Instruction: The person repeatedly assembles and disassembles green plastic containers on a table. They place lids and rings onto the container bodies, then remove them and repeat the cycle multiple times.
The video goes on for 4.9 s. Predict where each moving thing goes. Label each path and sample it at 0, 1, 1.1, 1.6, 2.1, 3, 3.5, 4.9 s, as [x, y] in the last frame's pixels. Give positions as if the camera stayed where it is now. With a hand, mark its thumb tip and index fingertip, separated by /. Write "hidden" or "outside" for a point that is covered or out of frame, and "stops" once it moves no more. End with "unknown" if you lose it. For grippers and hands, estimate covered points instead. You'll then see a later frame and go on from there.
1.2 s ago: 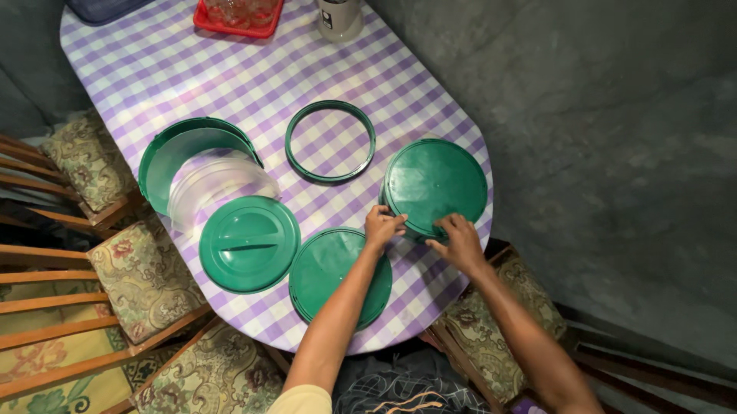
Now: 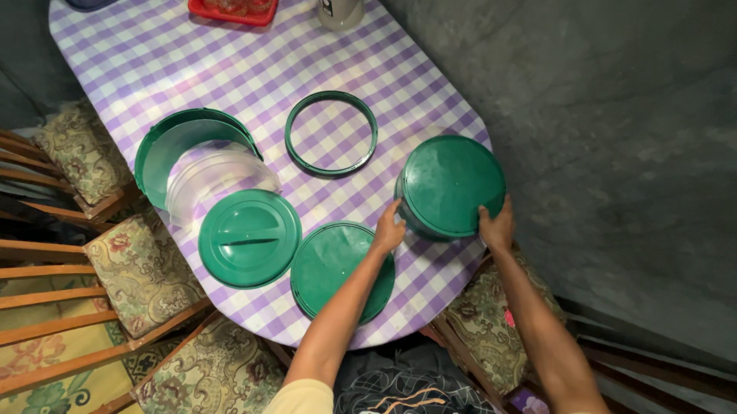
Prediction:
green round container body: [446, 193] [404, 199] [403, 197] [407, 195] [407, 199] [406, 200] [413, 202] [413, 202]
flat green round lid: [454, 185] [409, 187] [408, 185] [413, 184] [417, 184] [427, 172] [426, 185] [324, 259]
left hand: [403, 221]/[399, 198] [427, 258]/[427, 243] [425, 255]/[426, 244] [386, 237]/[390, 233] [392, 228]/[395, 223] [385, 228]/[389, 223] [369, 207]/[374, 205] [273, 275]/[265, 260]
right hand: [482, 208]/[510, 194] [438, 185]/[463, 168] [431, 193]/[454, 171] [394, 237]/[393, 223] [396, 231]/[398, 220] [397, 195]/[400, 179] [405, 215]/[396, 203] [375, 250]/[376, 236]

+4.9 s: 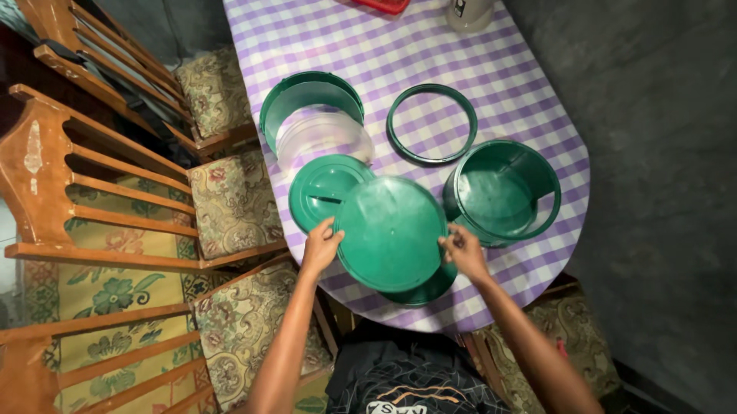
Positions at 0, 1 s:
flat green round lid: [390, 232] [410, 254]
left hand: [343, 232]/[338, 217] [368, 256]/[359, 241]
right hand: [440, 239]/[443, 227] [453, 254]/[461, 248]

